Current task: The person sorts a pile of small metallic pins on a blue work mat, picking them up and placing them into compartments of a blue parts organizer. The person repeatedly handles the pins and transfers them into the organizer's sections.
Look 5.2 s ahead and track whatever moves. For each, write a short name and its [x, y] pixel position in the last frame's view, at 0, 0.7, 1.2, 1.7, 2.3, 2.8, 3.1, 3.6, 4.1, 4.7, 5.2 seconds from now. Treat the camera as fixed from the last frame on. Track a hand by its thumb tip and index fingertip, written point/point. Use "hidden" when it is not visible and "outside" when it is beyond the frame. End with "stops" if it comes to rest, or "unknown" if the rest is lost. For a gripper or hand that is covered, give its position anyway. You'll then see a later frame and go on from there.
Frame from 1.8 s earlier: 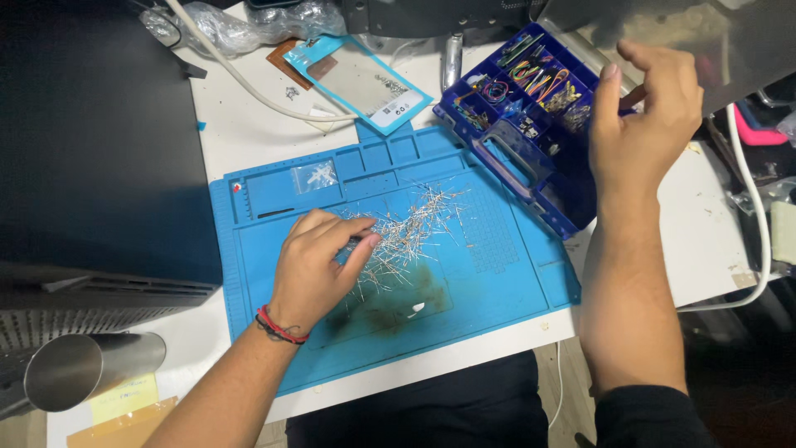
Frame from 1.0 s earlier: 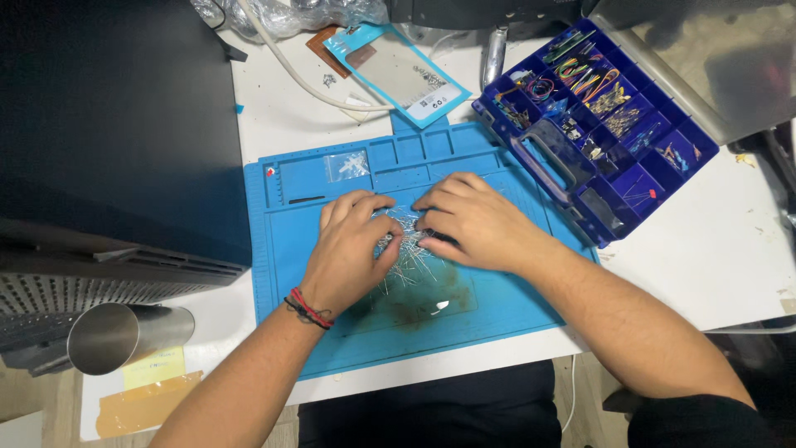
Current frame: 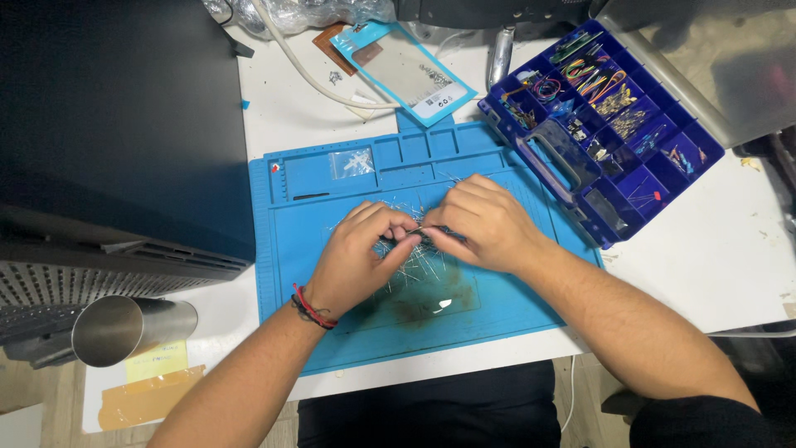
left hand: [412, 237]/[416, 231] [414, 235]/[417, 233] [416, 236]/[416, 236] [417, 237]/[413, 236] [421, 241]/[424, 232] [407, 226]/[411, 220] [394, 211]/[393, 208] [400, 219]/[404, 217] [396, 213]/[399, 211] [413, 234]/[418, 229] [416, 232]/[418, 229]
right hand: [423, 228]/[429, 224] [423, 234]/[425, 230] [423, 237]/[426, 237] [424, 236]/[427, 235] [424, 235]/[429, 234] [427, 221]/[429, 201] [426, 241]/[429, 217] [424, 228]/[431, 224] [423, 227]/[431, 225] [425, 223]/[423, 222] [424, 228]/[426, 230]

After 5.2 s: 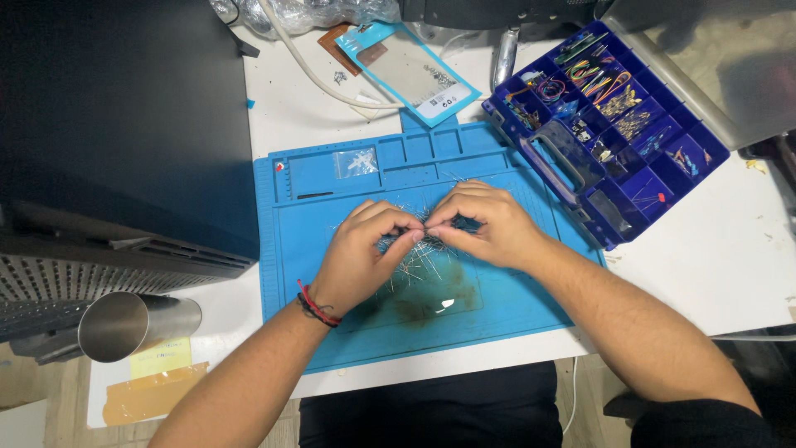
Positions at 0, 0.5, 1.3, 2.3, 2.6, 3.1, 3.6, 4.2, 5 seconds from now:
small bunch of metal pins: [425, 230] [425, 232] [424, 232] [427, 233] [428, 232] [425, 234] [432, 238] [677, 70] hidden
right hand: [428, 228]/[429, 230] [429, 228]/[427, 228] [427, 234]/[433, 238] [428, 230]/[430, 235] [428, 231]/[431, 235] [426, 234]/[429, 237] [431, 233]/[436, 238] [664, 79]/[683, 59] [672, 77]/[676, 65]

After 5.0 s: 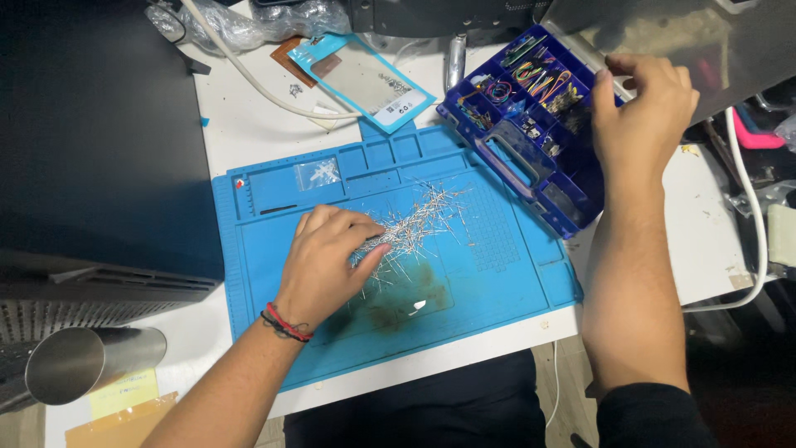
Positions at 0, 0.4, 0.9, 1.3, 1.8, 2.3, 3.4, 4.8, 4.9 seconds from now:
left hand: [387, 249]/[382, 234] [373, 249]/[373, 242] [373, 240]/[369, 243] [381, 241]/[380, 240] [371, 236]/[372, 227] [376, 241]/[387, 237] stops
right hand: [604, 74]/[606, 64] [438, 182]/[437, 170] [389, 252]/[400, 237] [387, 247]/[396, 241] [389, 244]/[390, 246] [387, 244]/[388, 244] [387, 231]/[391, 229] [389, 239]/[392, 242] [389, 242]/[389, 241]

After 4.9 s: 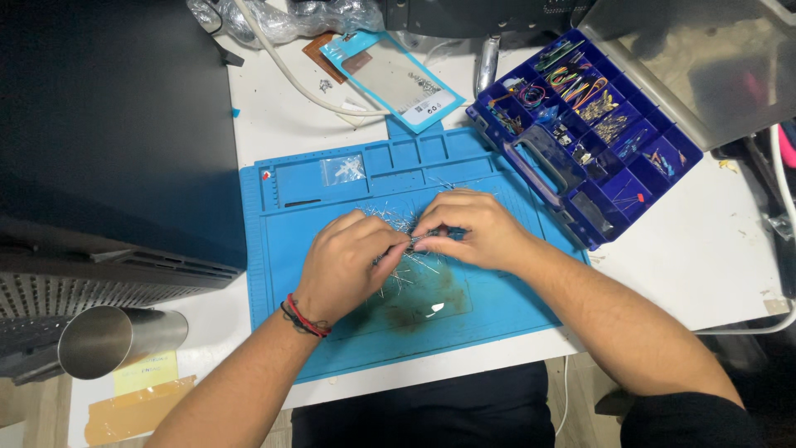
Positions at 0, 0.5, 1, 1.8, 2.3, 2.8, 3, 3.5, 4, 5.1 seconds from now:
small bunch of metal pins: [412, 243] [413, 243] [415, 240] [415, 226] [413, 236] stops
left hand: [403, 243]/[406, 243] [406, 246]/[409, 247] [405, 244]/[410, 243] [398, 234]/[397, 201] [411, 242]/[411, 237] [406, 237]/[412, 234] [405, 237]/[410, 235] [409, 240]/[414, 235] [403, 234]/[408, 233] [403, 231]/[408, 228]
right hand: [414, 242]/[414, 241] [415, 239]/[418, 240] [417, 237]/[420, 239] [420, 228]/[417, 221] [415, 233]/[413, 231] [418, 235]/[416, 235] [416, 235]/[415, 235] stops

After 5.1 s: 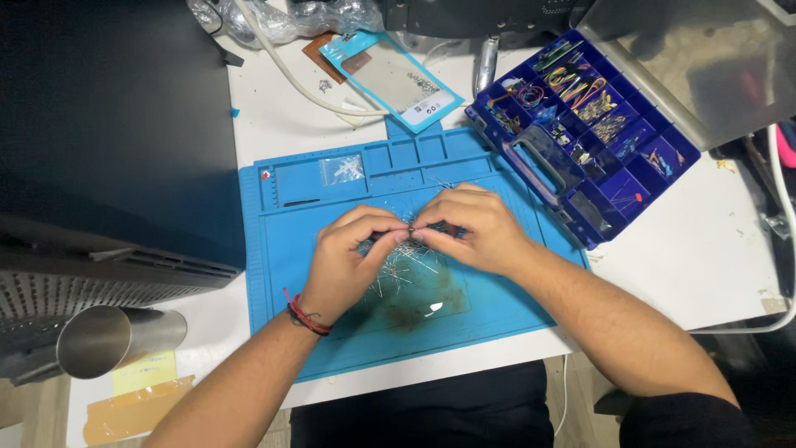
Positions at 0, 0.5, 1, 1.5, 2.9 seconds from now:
small bunch of metal pins: [410, 230] [635, 108] hidden hidden hidden
left hand: [403, 229]/[408, 226] [396, 225]/[394, 218] [400, 231]/[400, 223] [396, 230]/[389, 195] [363, 208]/[354, 172]
right hand: [414, 228]/[414, 226] [625, 117]/[648, 86] [671, 99]/[691, 94] [405, 257]/[406, 194] [531, 134]/[581, 78]

